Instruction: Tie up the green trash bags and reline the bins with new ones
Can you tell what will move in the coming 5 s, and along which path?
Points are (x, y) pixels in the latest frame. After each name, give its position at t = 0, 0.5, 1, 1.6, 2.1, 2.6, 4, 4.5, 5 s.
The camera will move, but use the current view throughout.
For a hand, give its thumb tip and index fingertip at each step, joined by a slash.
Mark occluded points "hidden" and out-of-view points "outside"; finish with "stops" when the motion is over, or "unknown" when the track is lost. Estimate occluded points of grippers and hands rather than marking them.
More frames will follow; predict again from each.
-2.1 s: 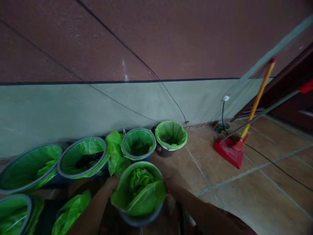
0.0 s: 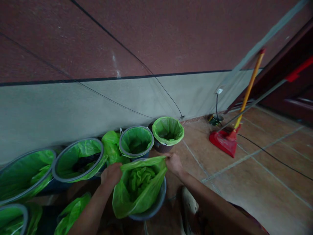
filled green drawstring trash bag: (139, 186) (140, 185) (141, 190) (139, 192) (139, 193) (140, 193) (141, 190) (138, 185) (141, 186)
right hand: (169, 161)/(161, 158) (170, 164)/(170, 158) (163, 189)/(157, 182) outside (157, 174)/(157, 173) (149, 166)/(147, 167) (155, 165)/(156, 166) (160, 154)/(155, 153) (161, 165)/(165, 161)

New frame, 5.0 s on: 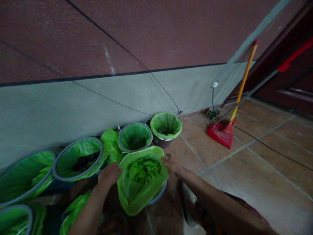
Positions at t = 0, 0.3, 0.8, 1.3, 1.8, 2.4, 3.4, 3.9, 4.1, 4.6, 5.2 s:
filled green drawstring trash bag: (142, 180) (142, 178) (141, 177) (146, 176) (146, 178) (148, 177) (147, 178) (147, 180) (147, 181) (147, 179) (145, 174)
left hand: (120, 168)/(118, 169) (124, 164)/(120, 162) (120, 158)/(121, 164) (135, 150)/(137, 146) (146, 149)/(150, 144) (144, 151)/(145, 157) (151, 156)/(150, 162) (150, 161)/(153, 162) (150, 160)/(152, 162) (148, 156)/(153, 156) (138, 152)/(139, 155)
right hand: (160, 159)/(164, 155) (161, 176)/(162, 178) (164, 170)/(168, 175) (158, 147)/(155, 147) (143, 154)/(143, 153) (158, 139)/(159, 138) (154, 159)/(154, 165) unknown

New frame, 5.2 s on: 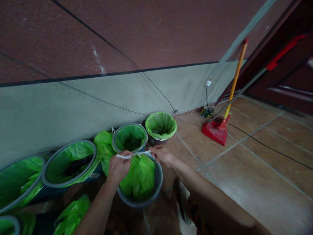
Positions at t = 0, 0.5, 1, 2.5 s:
filled green drawstring trash bag: (139, 176) (137, 177) (140, 182) (142, 182)
left hand: (132, 154)/(133, 157) (129, 156)/(129, 160) (146, 162)/(145, 161) (142, 155)/(141, 152)
right hand: (147, 147)/(152, 155) (147, 150)/(152, 157) (143, 149)/(145, 159) (140, 156)/(141, 162)

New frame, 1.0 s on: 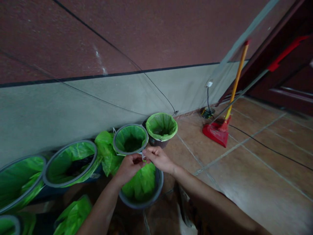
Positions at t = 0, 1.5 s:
left hand: (146, 163)/(146, 162) (142, 156)/(141, 153)
right hand: (143, 150)/(146, 160) (141, 157)/(141, 163)

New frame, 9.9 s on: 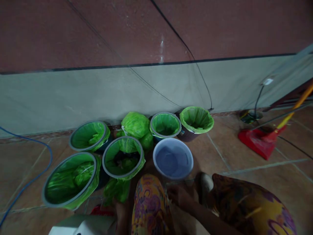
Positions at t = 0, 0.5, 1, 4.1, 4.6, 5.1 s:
empty green trash bag: (117, 190) (114, 193) (109, 197) (195, 143) (183, 145) (189, 141)
right hand: (168, 196)/(170, 200) (172, 195)/(172, 198) (162, 176)/(158, 178) (239, 125)/(238, 130) (202, 136)/(199, 136) (225, 125)/(226, 129)

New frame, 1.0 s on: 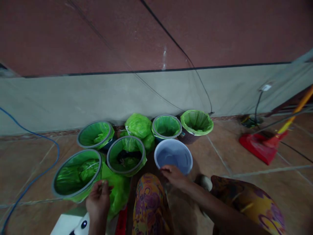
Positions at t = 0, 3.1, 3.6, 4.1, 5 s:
empty green trash bag: (113, 189) (194, 143) (182, 144) (188, 140) (195, 151)
left hand: (107, 183)/(107, 182) (164, 127)/(161, 123) (165, 126)/(163, 125) (149, 125)/(148, 125) (182, 130)/(177, 124)
right hand: (162, 172)/(159, 175) (235, 127)/(234, 132) (200, 137)/(197, 137) (222, 127)/(223, 131) (189, 141)/(187, 141)

